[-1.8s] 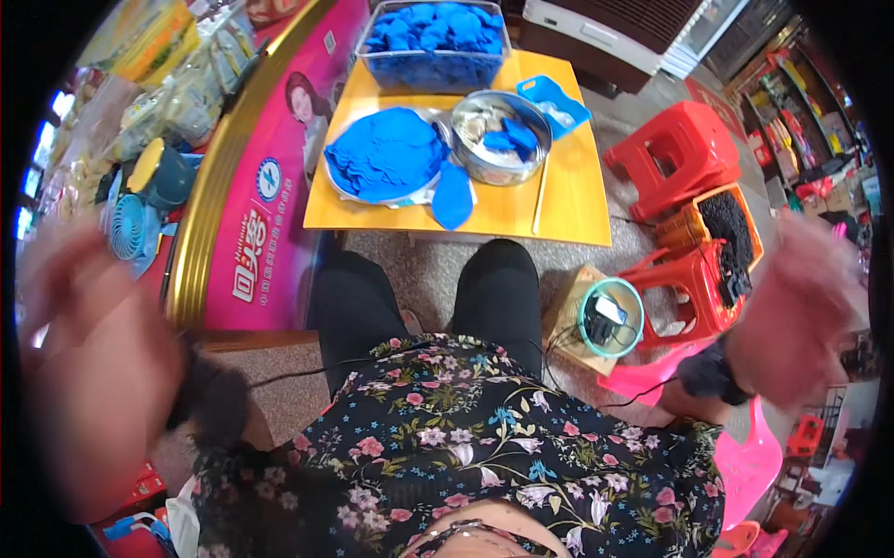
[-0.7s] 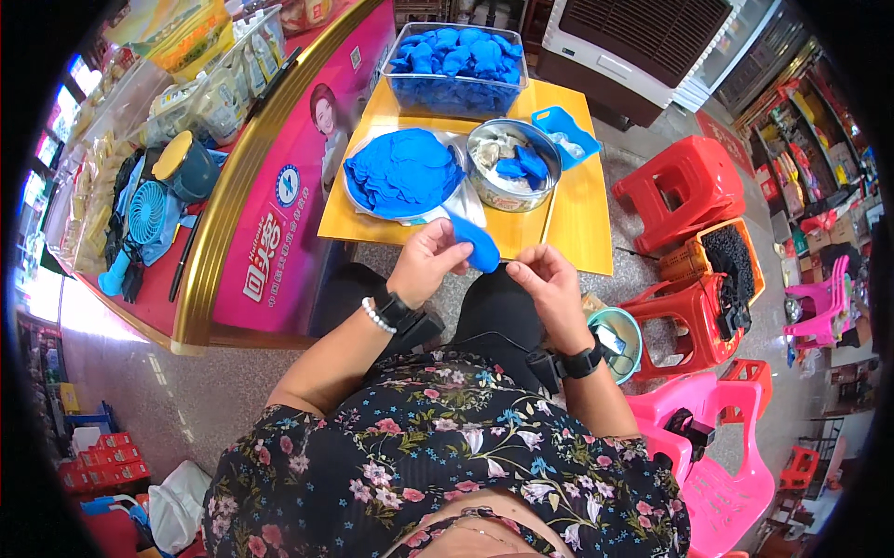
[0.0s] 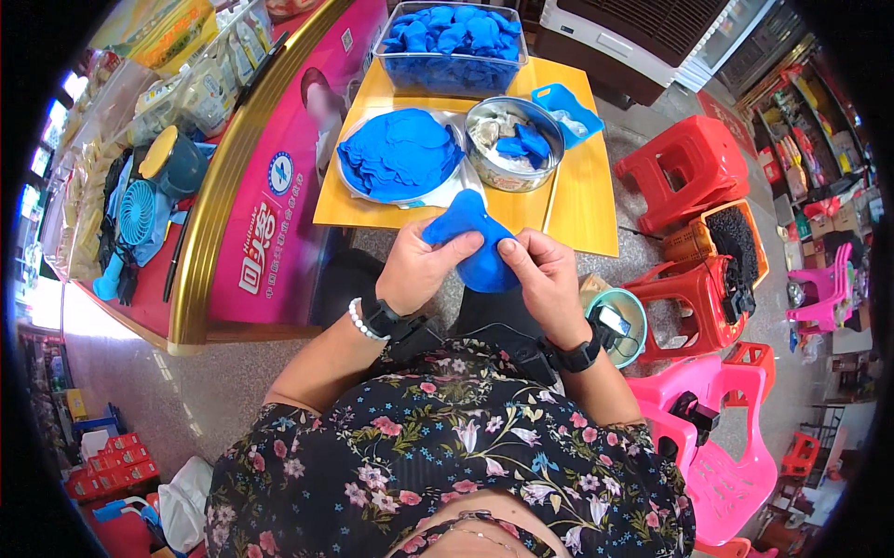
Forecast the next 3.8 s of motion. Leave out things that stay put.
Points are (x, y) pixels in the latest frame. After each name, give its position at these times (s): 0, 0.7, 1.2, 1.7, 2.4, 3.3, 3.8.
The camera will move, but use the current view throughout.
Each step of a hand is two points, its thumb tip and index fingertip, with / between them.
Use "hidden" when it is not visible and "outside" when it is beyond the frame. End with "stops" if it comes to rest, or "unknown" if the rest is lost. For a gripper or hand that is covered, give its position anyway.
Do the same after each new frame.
blue fabric piece: (476, 241) (498, 246) (486, 247) (473, 274) (477, 253) (478, 206) (478, 208)
left hand: (477, 238)/(485, 228) (486, 259)/(494, 257) (488, 253)/(494, 239) (480, 254)/(473, 263) (482, 253)/(485, 249) (488, 225)/(485, 220) (473, 221)/(483, 231)
right hand: (506, 243)/(509, 266) (528, 231)/(522, 243) (506, 255)/(513, 269) (487, 276)/(485, 276) (502, 251)/(510, 267) (500, 225)/(520, 231) (482, 244)/(500, 226)

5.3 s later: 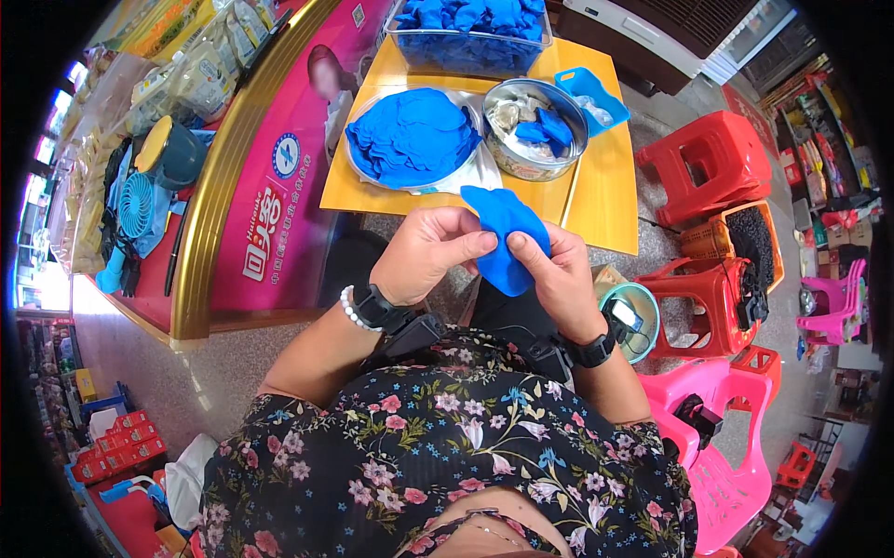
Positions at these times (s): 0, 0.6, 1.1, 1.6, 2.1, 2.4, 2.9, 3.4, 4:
blue fabric piece: (506, 239) (506, 217) (512, 230) (520, 236) (520, 244) (514, 242) (495, 234) (498, 224) (499, 220)
left hand: (489, 236)/(488, 247) (492, 220)/(501, 234) (507, 247)/(492, 254) (499, 244)/(509, 244) (509, 255)/(517, 251) (511, 255)/(516, 250) (486, 225)/(488, 212) (481, 220)/(482, 202) (488, 209)/(491, 196)
right hand: (513, 241)/(500, 231) (518, 229)/(499, 236) (526, 221)/(505, 219) (536, 217)/(510, 228) (540, 212)/(516, 245) (536, 215)/(511, 243) (514, 229)/(511, 245) (519, 222)/(510, 222) (524, 206)/(518, 215)

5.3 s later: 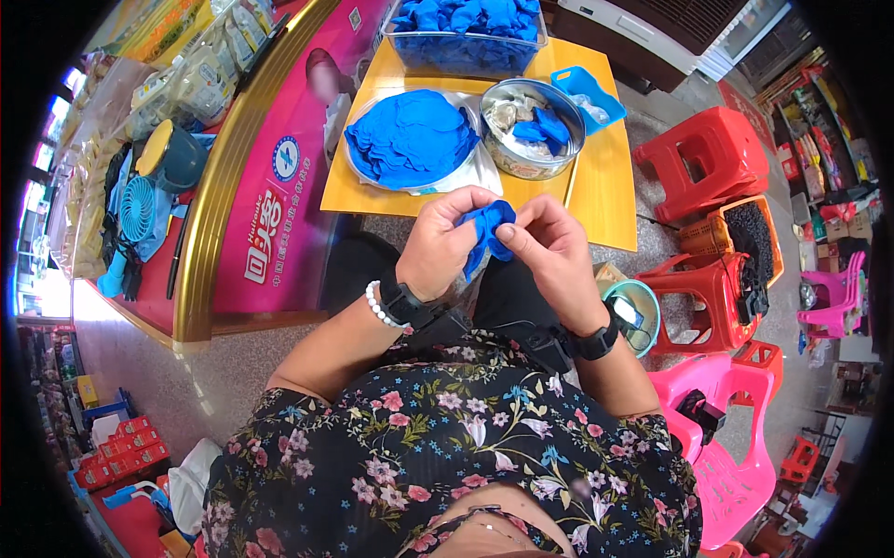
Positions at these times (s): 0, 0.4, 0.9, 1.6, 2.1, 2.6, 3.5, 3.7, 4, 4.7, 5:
blue fabric piece: (489, 232) (493, 236) (484, 217) (499, 244) (493, 240) (490, 240) (497, 221) stops
left hand: (492, 215)/(503, 211) (497, 223)/(502, 214) (484, 213)/(488, 204) (493, 247)/(505, 253) (476, 218)/(491, 227) (474, 230)/(494, 216) (489, 218)/(488, 210) (484, 214)/(487, 199) (486, 212)/(489, 201) (482, 211)/(491, 198) (485, 219)/(490, 208)
right hand: (505, 226)/(510, 232) (513, 217)/(518, 221) (492, 238)/(501, 237) (512, 231)/(520, 231) (509, 231)/(513, 228) (508, 227)/(511, 229) (509, 236)/(513, 225) (503, 231)/(511, 216) (506, 222)/(512, 218) (494, 237)/(503, 231) (493, 242)/(502, 237)

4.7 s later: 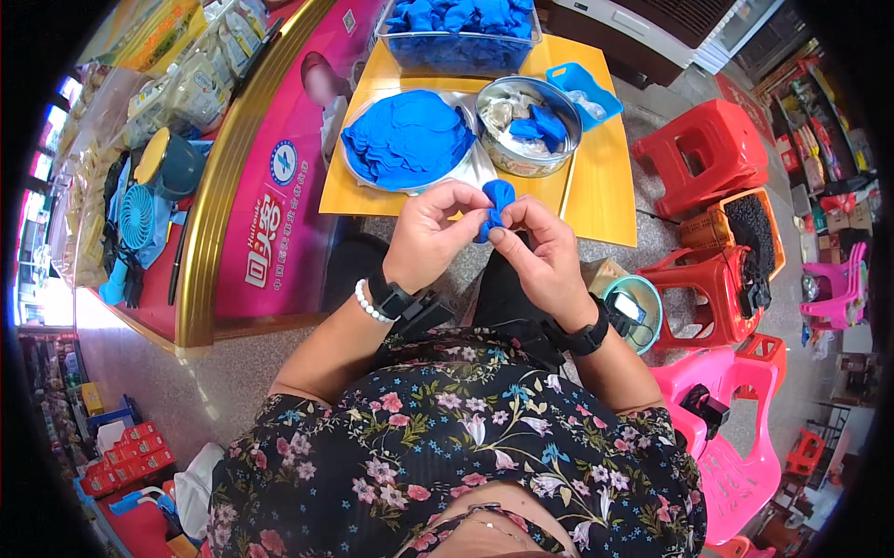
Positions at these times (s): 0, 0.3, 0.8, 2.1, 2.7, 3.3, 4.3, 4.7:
blue fabric piece: (494, 208) (493, 215) (497, 203) (509, 238) (495, 213) (500, 217) (515, 221) (507, 220)
left hand: (481, 210)/(488, 198) (483, 219)/(488, 207) (492, 198)/(496, 183) (496, 235)/(510, 241) (491, 223)/(501, 216) (483, 214)/(487, 211) (507, 235)/(513, 227) (499, 212)/(504, 221)
right hand: (493, 236)/(501, 231) (492, 241)/(501, 236) (494, 240)/(506, 234) (518, 223)/(520, 228) (501, 228)/(503, 221) (502, 232)/(506, 234) (533, 198)/(529, 205) (524, 206)/(516, 208)

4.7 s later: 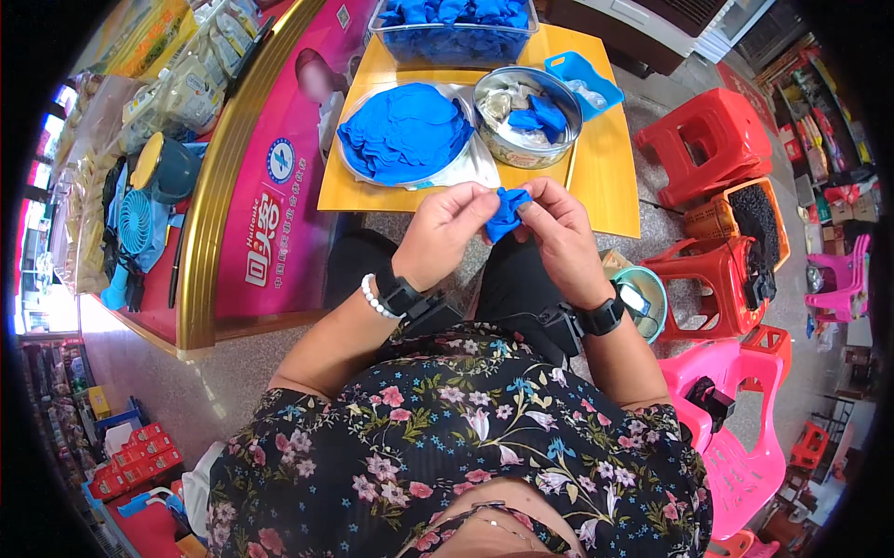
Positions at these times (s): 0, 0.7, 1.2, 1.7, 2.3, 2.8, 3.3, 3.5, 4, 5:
blue fabric piece: (506, 213) (501, 212) (494, 231) (489, 192) (491, 187) (497, 199) (496, 208) (489, 205) (493, 207) (451, 180)
wooden stick: (571, 166) (571, 166) (571, 166) (571, 166) (571, 166) (571, 166) (571, 166) (571, 166) (571, 166) (599, 188)
left hand: (497, 205)/(502, 214) (504, 216)/(514, 218) (497, 253)/(503, 238) (467, 194)/(495, 209) (456, 179)/(489, 173) (482, 208)/(510, 187) (489, 211)/(507, 190) (470, 196)/(508, 181) (479, 206)/(511, 191) (433, 171)/(451, 168)
right hand: (522, 199)/(514, 201) (521, 208)/(523, 201) (530, 235)/(526, 231) (537, 202)/(538, 198) (495, 226)/(495, 223) (486, 237)/(485, 227) (502, 218)/(493, 214) (501, 217)/(496, 219) (499, 225)/(496, 231) (593, 229)/(603, 225)

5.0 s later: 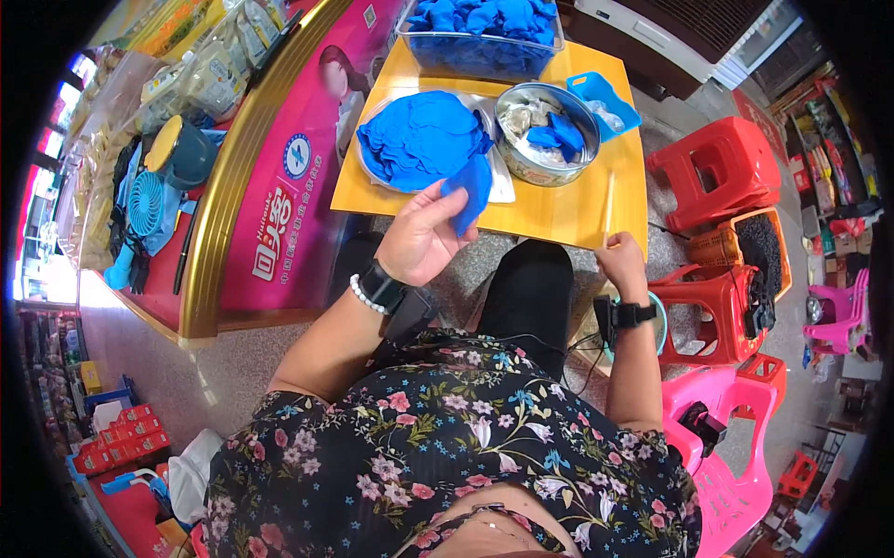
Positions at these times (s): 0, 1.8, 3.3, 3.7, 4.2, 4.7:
blue fabric piece: (468, 193) (478, 203) (493, 214) (491, 209) (475, 203) (484, 219)
wooden stick: (609, 209) (525, 228) (519, 235) (517, 230) (523, 213) (522, 241)
left hand: (451, 182)/(469, 181) (458, 193)/(476, 188) (483, 198)/(474, 207) (476, 197)/(472, 214) (458, 174)/(476, 183) (508, 221)/(505, 217)
right hand: (600, 249)/(610, 246) (557, 257)/(554, 253) (543, 260)/(531, 260) (541, 258)/(529, 259) (555, 258)/(542, 263) (545, 256)/(540, 256)

